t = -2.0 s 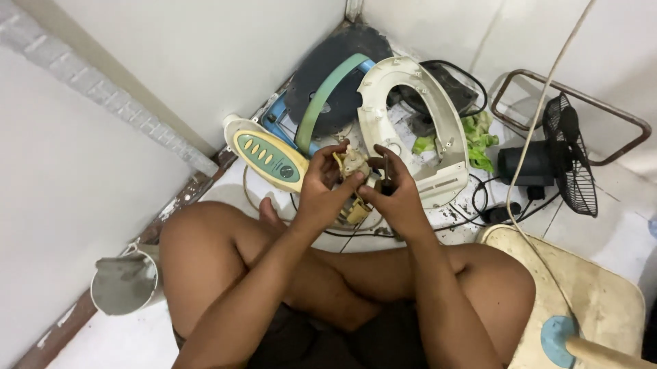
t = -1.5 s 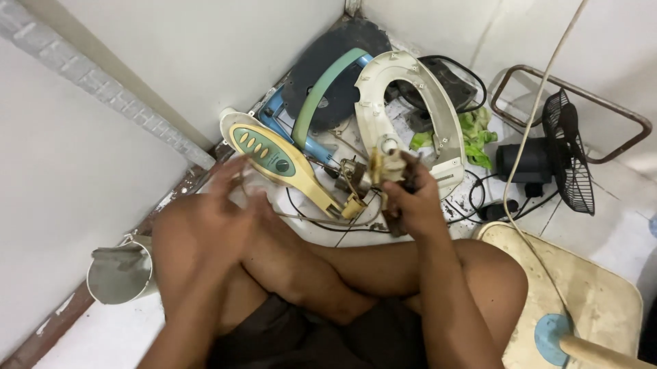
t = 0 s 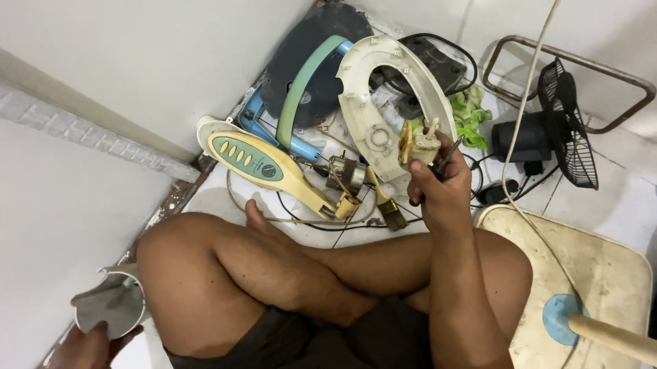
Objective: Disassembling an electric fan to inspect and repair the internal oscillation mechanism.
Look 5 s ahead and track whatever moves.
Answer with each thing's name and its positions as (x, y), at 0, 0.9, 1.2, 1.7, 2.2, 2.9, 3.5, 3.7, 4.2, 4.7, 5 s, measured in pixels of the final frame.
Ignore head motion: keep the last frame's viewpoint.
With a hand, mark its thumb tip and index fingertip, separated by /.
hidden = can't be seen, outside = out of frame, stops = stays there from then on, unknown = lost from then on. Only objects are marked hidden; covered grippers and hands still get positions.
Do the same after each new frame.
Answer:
cream plastic oscillation gearbox: (419, 144) (379, 163) (385, 149) (419, 141) (401, 162) (413, 165) stops
black-handled screwdriver: (439, 167) (379, 207) (384, 203) (391, 196) (399, 188) (415, 188) (419, 185) (422, 185) (419, 183) stops
white cup-shaped motor cover: (110, 304) (224, 193) (349, 209) (349, 197) (332, 169) (343, 171) (349, 161) (354, 161) (353, 159) stops
left hand: (98, 325)/(100, 315) (190, 216)/(176, 172) (303, 217)/(303, 169) (306, 213)/(308, 165) (306, 196)/(290, 156) (321, 198)/(298, 158) (356, 185)/(359, 196) (364, 169)/(357, 181) (351, 153)/(352, 158) (341, 163)/(340, 165) (347, 159)/(342, 167)
right hand: (414, 162)/(431, 135) (372, 178)/(380, 150) (374, 159)/(379, 146) (416, 147)/(424, 130) (360, 178)/(404, 148) (380, 173)/(427, 153) stops

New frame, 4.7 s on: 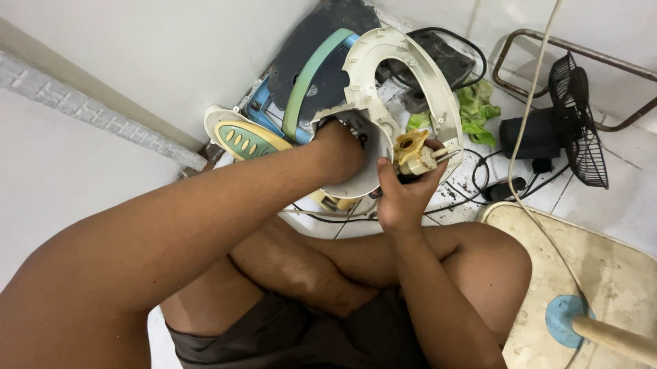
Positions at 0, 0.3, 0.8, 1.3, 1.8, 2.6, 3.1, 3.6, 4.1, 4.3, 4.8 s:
cream plastic oscillation gearbox: (414, 154) (412, 155) (411, 159) (400, 166) (400, 164) (425, 138) (423, 152) (418, 159) (411, 157) stops
black-handled screwdriver: (417, 174) (415, 177) (414, 178) (405, 182) (403, 181) (425, 159) (424, 171) (423, 178) (420, 176) stops
white cup-shaped motor cover: (351, 151) (348, 151) (348, 152) (337, 159) (337, 159) (358, 126) (354, 131) (356, 134) (354, 136) stops
left hand: (343, 154)/(342, 156) (348, 150)/(343, 159) (348, 160)/(344, 162) (347, 159)/(342, 160) (344, 156)/(338, 160) (366, 127)/(362, 125) (367, 129)/(364, 133) (364, 132)/(359, 131) (346, 137)/(342, 133) (342, 137)/(338, 135) (332, 142)/(325, 141)
right hand: (379, 157)/(425, 145) (379, 158)/(425, 145) (375, 159)/(422, 150) (372, 165)/(416, 154) (374, 165)/(415, 153) (396, 139)/(439, 128) (398, 143)/(448, 138) (401, 151)/(445, 151) (394, 152)/(436, 150) stops

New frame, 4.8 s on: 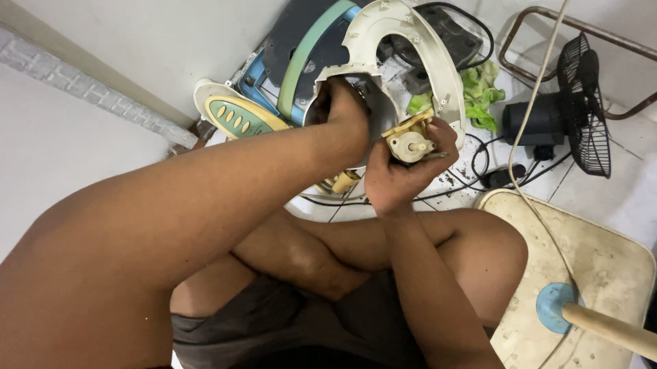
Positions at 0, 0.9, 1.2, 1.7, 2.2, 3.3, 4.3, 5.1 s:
cream plastic oscillation gearbox: (410, 140) (492, 131) (512, 137) (515, 136) (512, 136) (501, 141) (445, 144) (425, 156)
black-handled screwdriver: (421, 159) (490, 153) (508, 160) (501, 156) (497, 156) (503, 162) (451, 164) (434, 175)
white cup-shaped motor cover: (350, 116) (427, 104) (444, 107) (458, 102) (453, 102) (432, 112) (391, 118) (356, 137)
yellow and green fan control panel: (245, 119) (245, 119) (259, 128) (255, 151) (252, 156) (252, 158) (254, 152) (254, 152)
left hand: (331, 121)/(323, 119) (266, 106)/(267, 107) (282, 127)/(281, 123) (268, 142)/(270, 137) (279, 147)/(278, 147) (299, 157)/(304, 157) (351, 143)/(358, 150) (295, 150)/(296, 159)
right hand: (395, 134)/(436, 132) (470, 131)/(527, 143) (485, 139)/(557, 149) (490, 134)/(532, 132) (486, 134)/(530, 131) (475, 139)/(543, 146) (427, 145)/(463, 131) (404, 153)/(441, 148)

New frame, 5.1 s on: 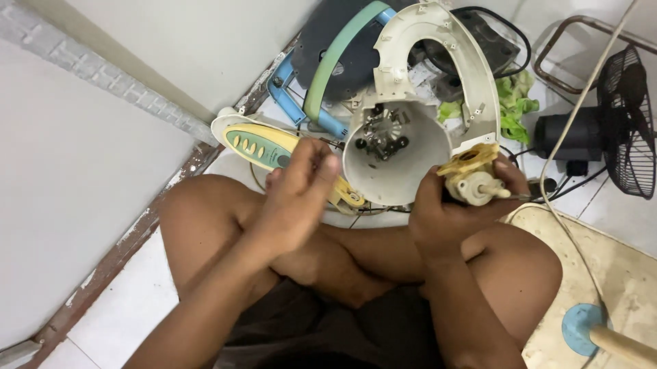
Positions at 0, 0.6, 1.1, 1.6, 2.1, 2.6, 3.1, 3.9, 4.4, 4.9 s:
cream plastic oscillation gearbox: (473, 178) (447, 189) (445, 185) (431, 166) (436, 167) (438, 165) (448, 161) (498, 154) (493, 144) (466, 138)
black-handled screwdriver: (483, 199) (462, 208) (468, 202) (447, 184) (450, 184) (450, 185) (460, 179) (503, 176) (502, 163) (437, 179)
white cup-shaped motor cover: (396, 152) (364, 162) (85, 202) (119, 236) (139, 256) (141, 248) stops
dark grey oval base plate: (344, 49) (344, 49) (344, 49) (344, 49) (344, 49) (344, 49) (344, 49) (357, 25) (365, 2) outside
left hand: (338, 165)/(335, 173) (315, 166)/(304, 186) (114, 265)/(53, 222) unknown
right hand: (449, 173)/(494, 172) (418, 182)/(469, 180) (417, 176)/(471, 170) (410, 166)/(456, 152) (416, 170)/(460, 157) (417, 169)/(462, 155) (424, 165)/(468, 151) (464, 158)/(518, 146) (460, 151)/(508, 138) (450, 146)/(476, 119)

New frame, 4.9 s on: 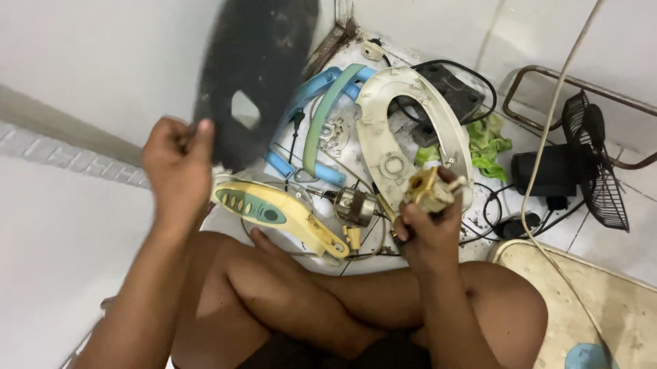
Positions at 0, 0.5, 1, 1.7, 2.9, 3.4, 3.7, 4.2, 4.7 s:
cream plastic oscillation gearbox: (431, 191) (368, 260) (390, 230) (438, 237) (282, 257) (316, 233) (338, 204) (343, 218) (398, 211)
black-handled screwdriver: (409, 230) (404, 242) (401, 254) (434, 271) (299, 250) (333, 251) (350, 230) (368, 259) (412, 241)
white cup-shaped motor cover: (131, 308) (131, 308) (131, 308) (129, 313) (127, 265) (230, 208) stops
dark grey oval base plate: (255, 67) (281, 218) (319, 164) (436, 159) (232, 234) (243, 219) stops
left hand: (205, 124)/(198, 142) (196, 280)/(185, 298) (67, 294)/(74, 291) (124, 327)/(130, 320) (101, 290)/(110, 291) (209, 217)/(214, 219) (195, 209)/(195, 207) (134, 255)/(147, 247) (327, 193)/(329, 198)
right hand: (416, 199)/(439, 172) (370, 226)/(349, 226) (392, 203)/(397, 209) (465, 211)/(454, 240) (275, 240)/(282, 246) (315, 212)/(323, 212) (346, 191)/(342, 199) (364, 230)/(357, 200) (417, 228)/(414, 194)

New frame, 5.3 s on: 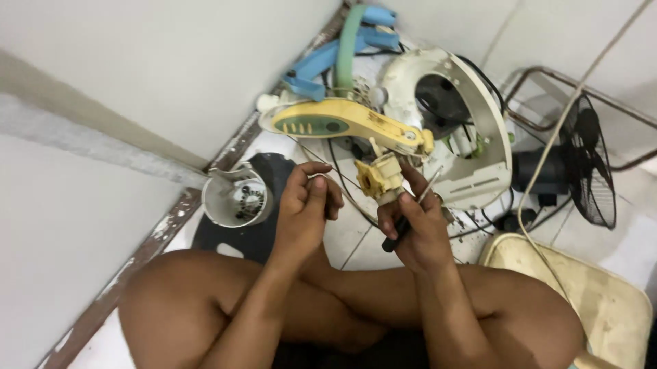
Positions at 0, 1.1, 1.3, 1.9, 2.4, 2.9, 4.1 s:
cream plastic oscillation gearbox: (380, 176) (355, 206) (363, 208) (358, 217) (359, 215) (361, 226) (351, 211)
black-handled screwdriver: (407, 221) (395, 221) (397, 221) (390, 226) (393, 227) (400, 215) (392, 217)
left hand: (321, 177)/(329, 168) (331, 195)/(333, 185) (342, 195)/(345, 188) (355, 193)/(356, 177) (354, 194)/(352, 172) (362, 201)/(361, 183) (345, 181)/(346, 177)
right hand: (403, 196)/(400, 164) (363, 216)/(367, 192) (368, 215)/(372, 194) (371, 219)/(370, 202) (377, 220)/(375, 202) (386, 202)/(379, 194) (370, 212)/(368, 215)

